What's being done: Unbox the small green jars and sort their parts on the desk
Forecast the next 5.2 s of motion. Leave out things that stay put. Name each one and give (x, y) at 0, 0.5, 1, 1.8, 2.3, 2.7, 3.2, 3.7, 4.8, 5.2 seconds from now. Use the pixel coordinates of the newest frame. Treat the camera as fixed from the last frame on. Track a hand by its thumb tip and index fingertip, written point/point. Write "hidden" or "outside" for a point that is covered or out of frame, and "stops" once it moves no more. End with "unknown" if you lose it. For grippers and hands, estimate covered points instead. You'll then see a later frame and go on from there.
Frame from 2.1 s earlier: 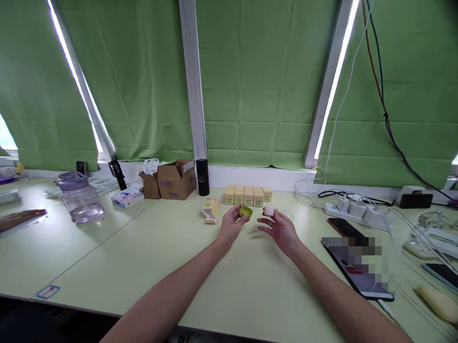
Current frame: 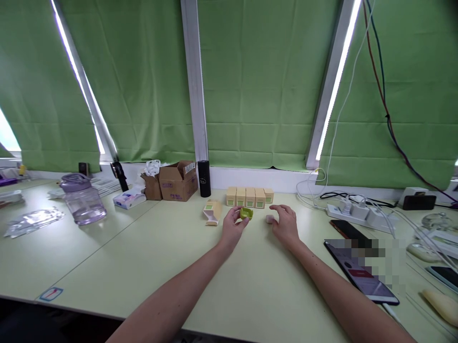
small green jar cap: (246, 213) (254, 216) (259, 220) (261, 220) (262, 221) (262, 221) (261, 224) (261, 225) (259, 222) (258, 222)
left hand: (252, 218)/(244, 209) (259, 225)/(250, 213) (263, 226)/(253, 220) (255, 220)/(253, 212) (254, 222)/(256, 218) (254, 223)/(256, 220) (254, 224)/(255, 224) (255, 225)/(255, 226) (258, 230)/(258, 215) (259, 229)/(258, 216)
right hand: (276, 220)/(269, 208) (259, 228)/(260, 213) (260, 230)/(260, 214) (261, 228)/(263, 215) (261, 228)/(261, 215) (261, 229)/(261, 216) (261, 231)/(260, 217) (260, 232)/(259, 218) (264, 229)/(259, 215) (265, 229)/(258, 219)

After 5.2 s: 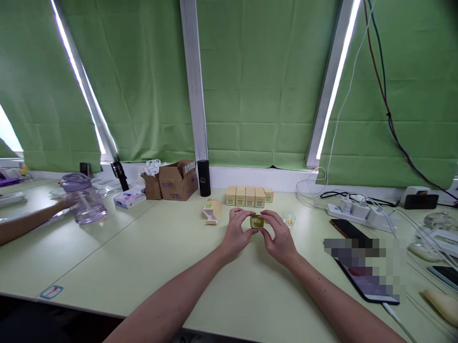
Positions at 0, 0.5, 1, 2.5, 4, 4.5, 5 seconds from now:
small green jar cap: (257, 221) (258, 227) (258, 229) (257, 225) (243, 212) (236, 208) (236, 207)
tiny yellow jar part: hidden hidden hidden hidden (264, 221) (259, 212) (252, 220)
left hand: (258, 228)/(257, 215) (258, 232)/(262, 220) (258, 232)/(263, 220) (255, 228)/(261, 217) (242, 219)/(242, 206) (237, 214)/(233, 203) (238, 208)/(234, 209)
right hand: (264, 228)/(257, 218) (266, 226)/(257, 225) (267, 226)/(260, 227) (264, 224)/(259, 229) (269, 221)/(264, 223) (264, 211)/(260, 214) (256, 218)/(253, 220)

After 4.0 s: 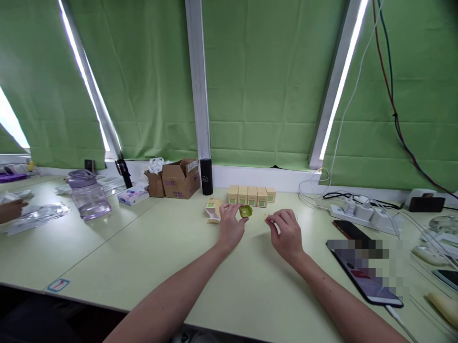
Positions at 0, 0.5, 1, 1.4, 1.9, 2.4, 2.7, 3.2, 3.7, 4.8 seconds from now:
tiny yellow jar part: (266, 220) (262, 212) (254, 219) stops
left hand: (245, 218)/(244, 205) (240, 213)/(235, 202) (241, 207)/(237, 207) (237, 204)/(242, 212) (239, 205)/(240, 212) (242, 211)/(241, 213) (242, 215)/(238, 220) (242, 215)/(237, 220) (241, 215)/(239, 218) (243, 223)/(242, 227)
right hand: (271, 221)/(267, 222) (266, 210)/(262, 214) (258, 217)/(255, 220) (255, 236)/(253, 237) (256, 239)/(251, 238) (256, 238)/(250, 238) (256, 238)/(250, 238) (256, 238)/(250, 238) (256, 238)/(251, 238) (276, 197)/(273, 188)

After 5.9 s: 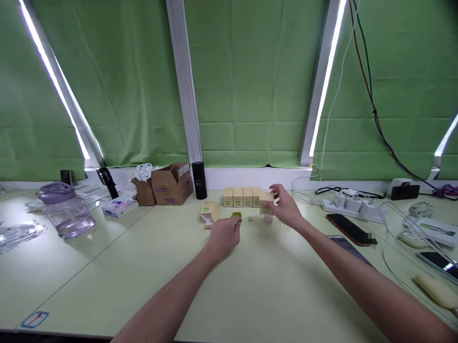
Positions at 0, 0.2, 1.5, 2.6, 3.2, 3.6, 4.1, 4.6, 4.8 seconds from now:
small tan box with green label: (266, 203) (260, 226) (257, 233) (257, 229) (261, 226) (260, 231) (260, 232) (261, 228) (262, 229)
left hand: (237, 223)/(241, 224) (238, 222)/(243, 222) (241, 233)/(247, 222) (256, 237)/(254, 221) (252, 229)/(258, 224) (252, 233)/(258, 225) (257, 242)/(260, 226) (256, 240)/(254, 221) (256, 240)/(255, 225)
right hand: (266, 202)/(270, 190) (260, 226)/(262, 210) (272, 228)/(269, 219) (271, 222)/(269, 223) (267, 234)/(266, 226) (266, 235)/(263, 223) (267, 237)/(265, 226) (271, 227)/(271, 214) (273, 226)/(270, 213)

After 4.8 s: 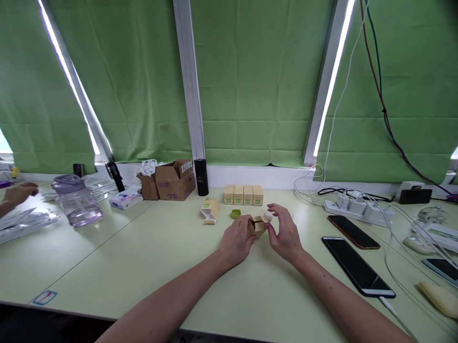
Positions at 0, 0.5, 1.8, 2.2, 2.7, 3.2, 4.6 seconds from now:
small tan box with green label: (258, 226) (259, 226) (255, 224) (255, 225) (256, 225) (255, 226) (242, 211)
small green jar with clear base: hidden (255, 226) (254, 224) (255, 225) (257, 228) (258, 227) (266, 227)
left hand: (253, 237)/(253, 222) (254, 237)/(255, 218) (253, 236)/(251, 213) (253, 236)/(252, 213) (253, 238)/(258, 216) (251, 236)/(257, 215) (243, 211)/(235, 207)
right hand: (269, 223)/(267, 211) (271, 226)/(259, 218) (267, 230)/(264, 226) (267, 233)/(260, 224) (262, 228)/(261, 227) (264, 225)/(264, 227) (268, 220)/(269, 224)

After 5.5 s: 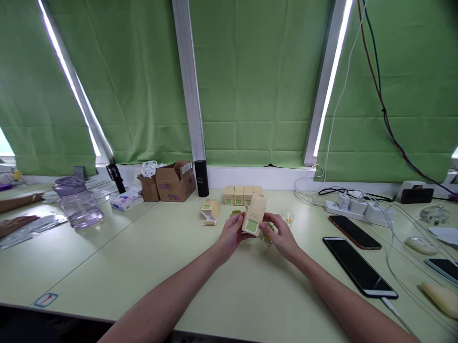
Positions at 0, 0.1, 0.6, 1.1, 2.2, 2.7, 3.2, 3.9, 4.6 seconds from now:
small tan box with green label: (254, 215) (255, 216) (263, 208) (261, 211) stops
left hand: (245, 214)/(251, 214) (246, 215)/(252, 213) (251, 222)/(251, 212) (255, 225)/(253, 213) (254, 227)/(250, 214) (253, 230)/(251, 215) (256, 225)/(253, 214) (257, 226)/(253, 213) (258, 234)/(255, 212)
right hand: (261, 222)/(259, 217) (261, 223)/(259, 216) (267, 216)/(264, 212) (265, 218)/(264, 214) (262, 220)/(263, 214) (264, 219)/(263, 215) (265, 218)/(264, 215) (266, 217)/(264, 214) (270, 214)/(266, 213)

